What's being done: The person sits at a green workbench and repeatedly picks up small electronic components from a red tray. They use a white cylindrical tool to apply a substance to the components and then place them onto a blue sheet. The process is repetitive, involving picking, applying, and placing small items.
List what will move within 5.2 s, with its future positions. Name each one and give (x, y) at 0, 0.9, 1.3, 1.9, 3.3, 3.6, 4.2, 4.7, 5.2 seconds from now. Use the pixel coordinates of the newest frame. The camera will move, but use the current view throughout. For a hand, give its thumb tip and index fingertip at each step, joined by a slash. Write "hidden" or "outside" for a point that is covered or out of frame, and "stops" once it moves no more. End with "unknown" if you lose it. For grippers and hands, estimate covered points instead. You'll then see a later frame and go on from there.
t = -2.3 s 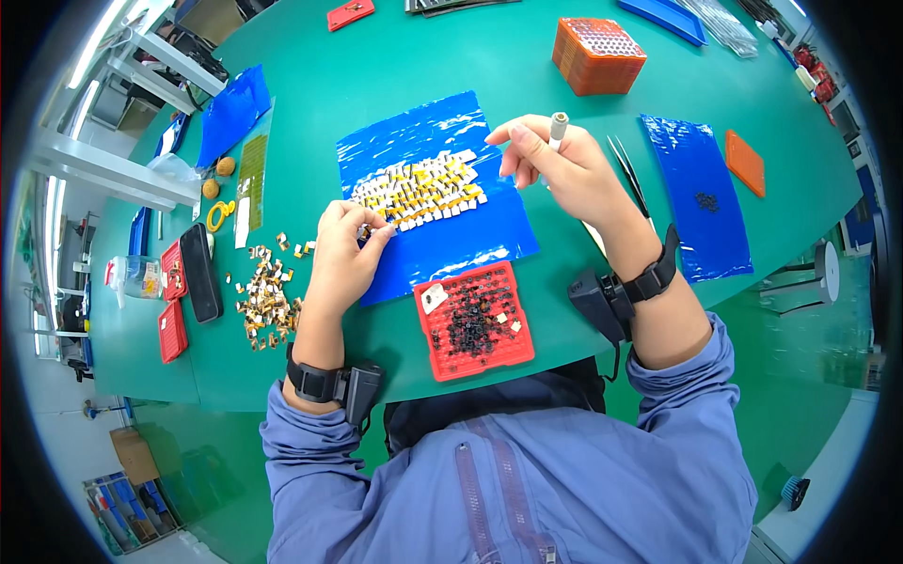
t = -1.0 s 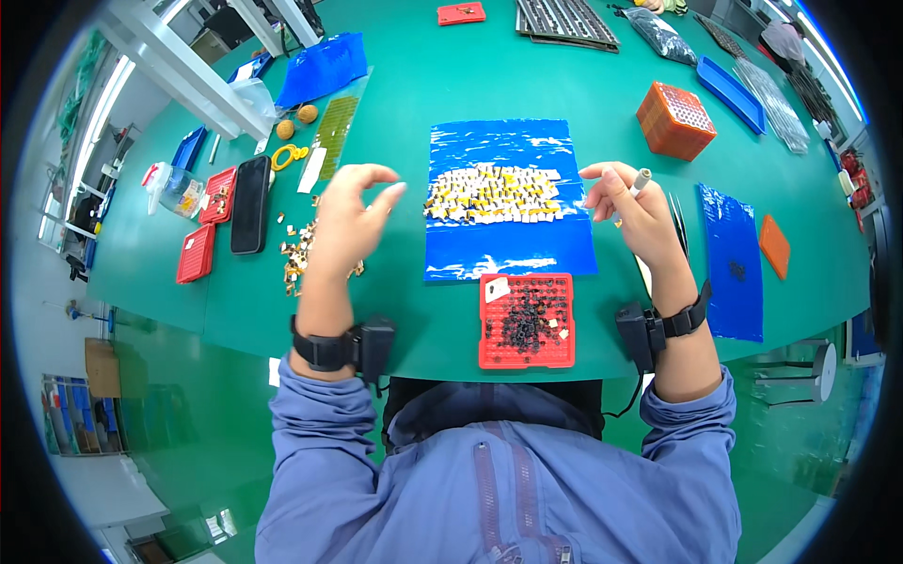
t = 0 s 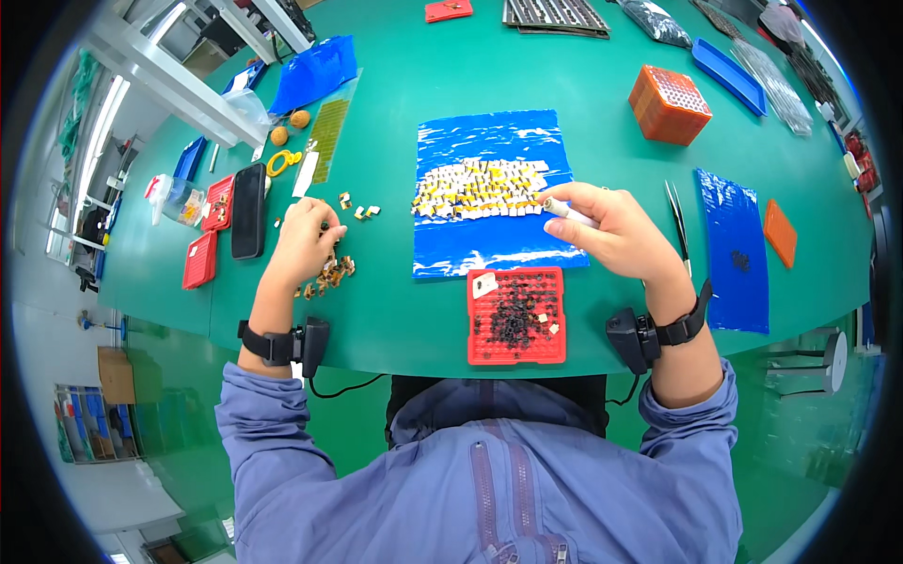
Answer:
white cylindrical applicator tool: (578, 217) (523, 274) (522, 265) (523, 264) (527, 270) (532, 268) (543, 274) (545, 252) (545, 249)
small yellow and white electronic component: (339, 233) (474, 251) (481, 263) (482, 264) (484, 272) (486, 274) (498, 286) (442, 210) (456, 216)
left hand: (339, 229)/(331, 224) (466, 248)/(483, 242) (468, 258)/(473, 253) (471, 257)/(470, 255) (478, 258)/(473, 264) (478, 263)/(475, 264) (486, 278)/(481, 275) (435, 212)/(435, 206) (450, 214)/(447, 214)
right hand: (548, 228)/(547, 204) (533, 269)/(535, 280) (532, 265)/(528, 274) (531, 270)/(534, 271) (536, 267)/(539, 271) (537, 267)/(545, 276) (546, 283)/(558, 276) (548, 258)/(562, 250) (550, 254)/(560, 249)

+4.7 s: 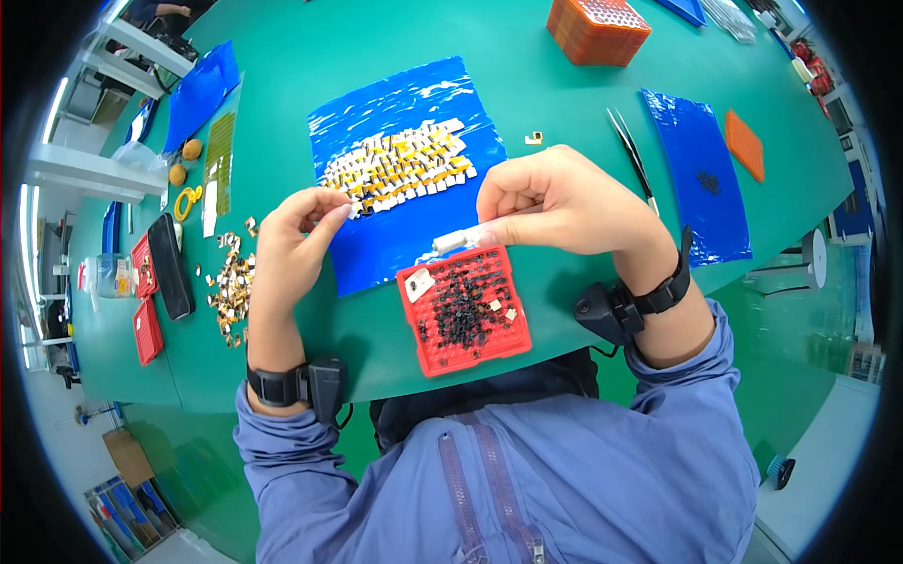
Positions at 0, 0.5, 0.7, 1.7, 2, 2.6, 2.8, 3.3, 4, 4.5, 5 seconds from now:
white cylindrical applicator tool: (480, 234) (480, 228) (479, 227) (466, 238) (458, 247) (458, 247) (458, 249) (460, 249) (456, 243) (461, 244) (456, 253)
small yellow and white electronic component: (353, 207) (372, 208) (375, 207) hidden hidden hidden hidden hidden hidden hidden hidden
small yellow and white electronic component: (270, 236) (270, 236) (270, 236) (357, 229) (406, 261) (411, 262) (408, 266) (409, 264) (404, 254) (409, 259) (406, 262)
left hand: (345, 212)/(345, 205) (365, 208)/(361, 209) (365, 204)/(360, 201) (342, 231)/(342, 223) (391, 259)/(391, 247) (398, 258)/(392, 254) (397, 258)/(391, 254) (396, 254)/(393, 254) (390, 245)/(391, 243) (393, 246)/(391, 253) (392, 249)/(390, 255)
right hand: (485, 241)/(500, 226) (487, 233)/(498, 222) (489, 233)/(498, 221) (467, 249)/(474, 243) (464, 244)/(465, 252) (468, 245)/(473, 256) (469, 252)/(472, 250) (465, 256)/(474, 253) (459, 248)/(474, 247) (462, 238)/(467, 255) (462, 267)/(479, 266)

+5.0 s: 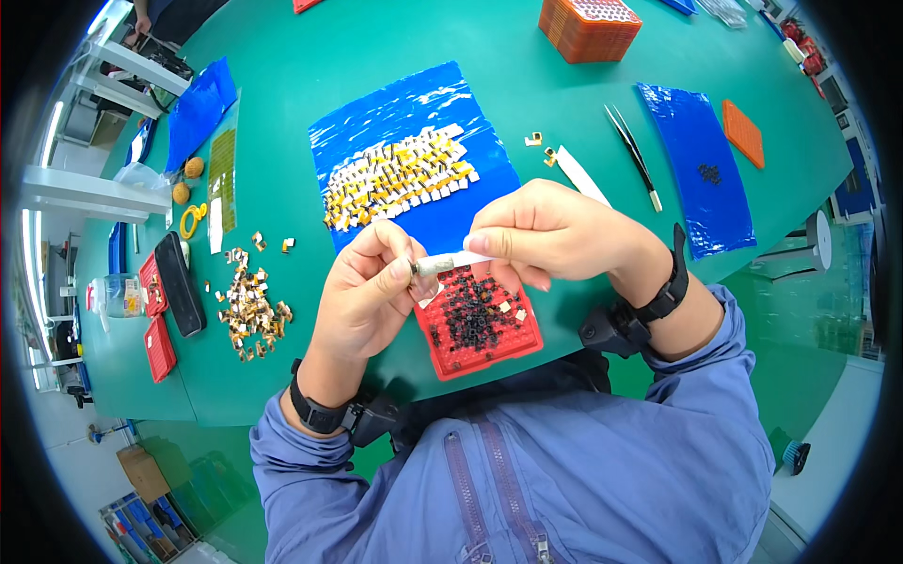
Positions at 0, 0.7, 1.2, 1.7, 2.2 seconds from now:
white cylindrical applicator tool: (464, 258) (473, 260) (497, 277) (500, 253) (521, 132)
small yellow and white electronic component: (415, 269) (425, 275) (451, 301) (470, 325) (461, 326)
left hand: (400, 257)/(399, 263) (408, 266)/(406, 266) (438, 296)/(432, 292) (457, 333)/(458, 326) (450, 327)/(447, 321)
right hand: (471, 272)/(487, 270) (475, 259)/(489, 268) (502, 282)/(508, 274) (505, 264)/(512, 247) (519, 150)/(517, 158)

